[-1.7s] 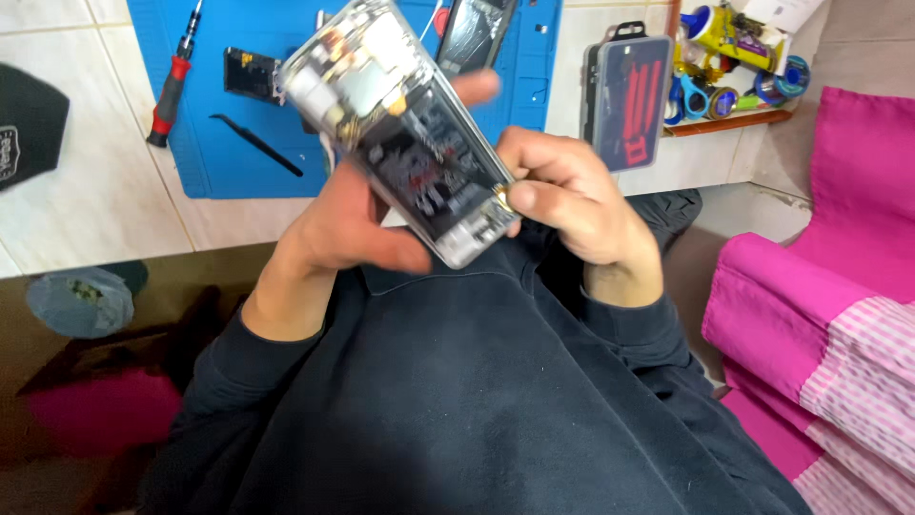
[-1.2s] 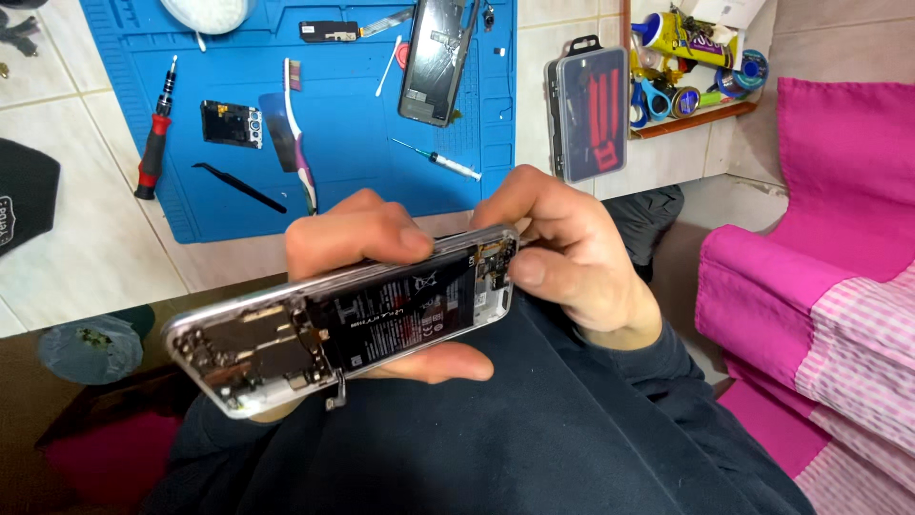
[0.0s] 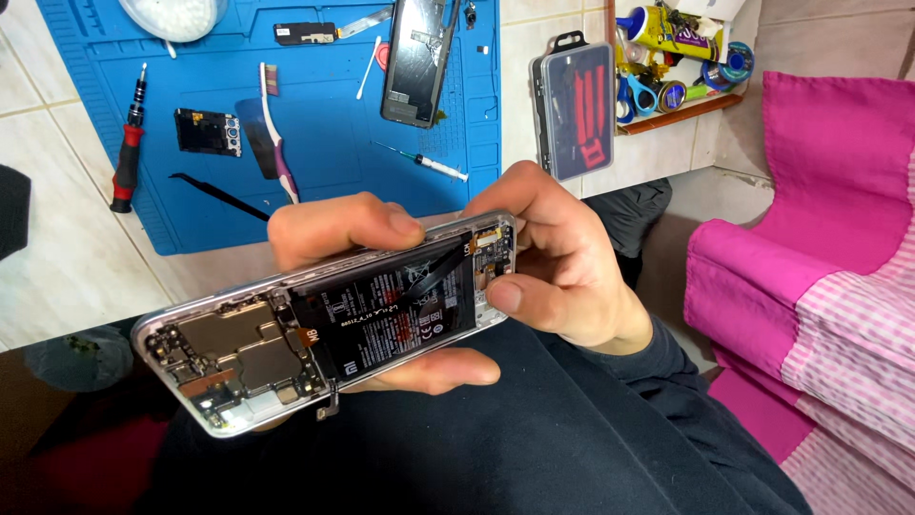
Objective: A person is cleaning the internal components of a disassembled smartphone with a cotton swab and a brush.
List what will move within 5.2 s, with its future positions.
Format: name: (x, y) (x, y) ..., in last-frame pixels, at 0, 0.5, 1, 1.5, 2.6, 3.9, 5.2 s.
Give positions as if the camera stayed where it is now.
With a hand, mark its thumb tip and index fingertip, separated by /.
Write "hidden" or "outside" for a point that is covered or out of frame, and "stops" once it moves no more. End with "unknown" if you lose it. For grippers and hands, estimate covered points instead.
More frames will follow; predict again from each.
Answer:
opened smartphone with exposed battery: (332, 322) (334, 250) (216, 179) (211, 168) (201, 256) (272, 328) (256, 313)
white cotton swab: (367, 66) (367, 66) (367, 66) (367, 66) hidden (459, 207) (565, 244)
left hand: (494, 380)/(399, 233) (450, 295)/(382, 175) (251, 176)/(264, 140) (216, 184)/(280, 129) (216, 374)/(298, 192) (392, 356)/(332, 245) (382, 365)/(323, 234)
right hand: (496, 288)/(475, 231) (465, 246)/(458, 209) (442, 175)/(449, 156) (400, 57)/(384, 72) (367, 66)/(373, 83) (433, 267)/(445, 229) (530, 260)/(587, 219)

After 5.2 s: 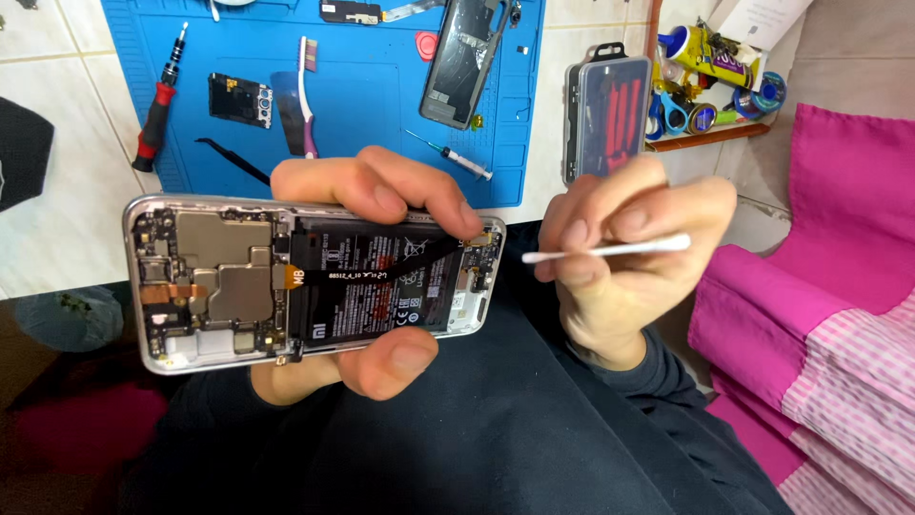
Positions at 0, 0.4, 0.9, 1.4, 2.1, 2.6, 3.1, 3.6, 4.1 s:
white cotton swab: (606, 250) (582, 251) (551, 283) (546, 278) (546, 283) (542, 278) (551, 278) (543, 272) (544, 267)
left hand: (427, 349)/(385, 209) (443, 351)/(392, 214) (444, 343)/(394, 214) (439, 337)/(390, 210) (436, 335)/(389, 212) (434, 336)/(390, 208) (438, 332)/(390, 208) (438, 331)/(389, 205) (436, 324)/(393, 200)
right hand: (578, 260)/(636, 227) (558, 260)/(592, 231) (513, 272)/(559, 268) (511, 263)/(565, 269) (512, 276)/(567, 271) (510, 267)/(563, 267) (520, 269)/(576, 269) (513, 268)/(567, 262) (515, 263)/(566, 257)

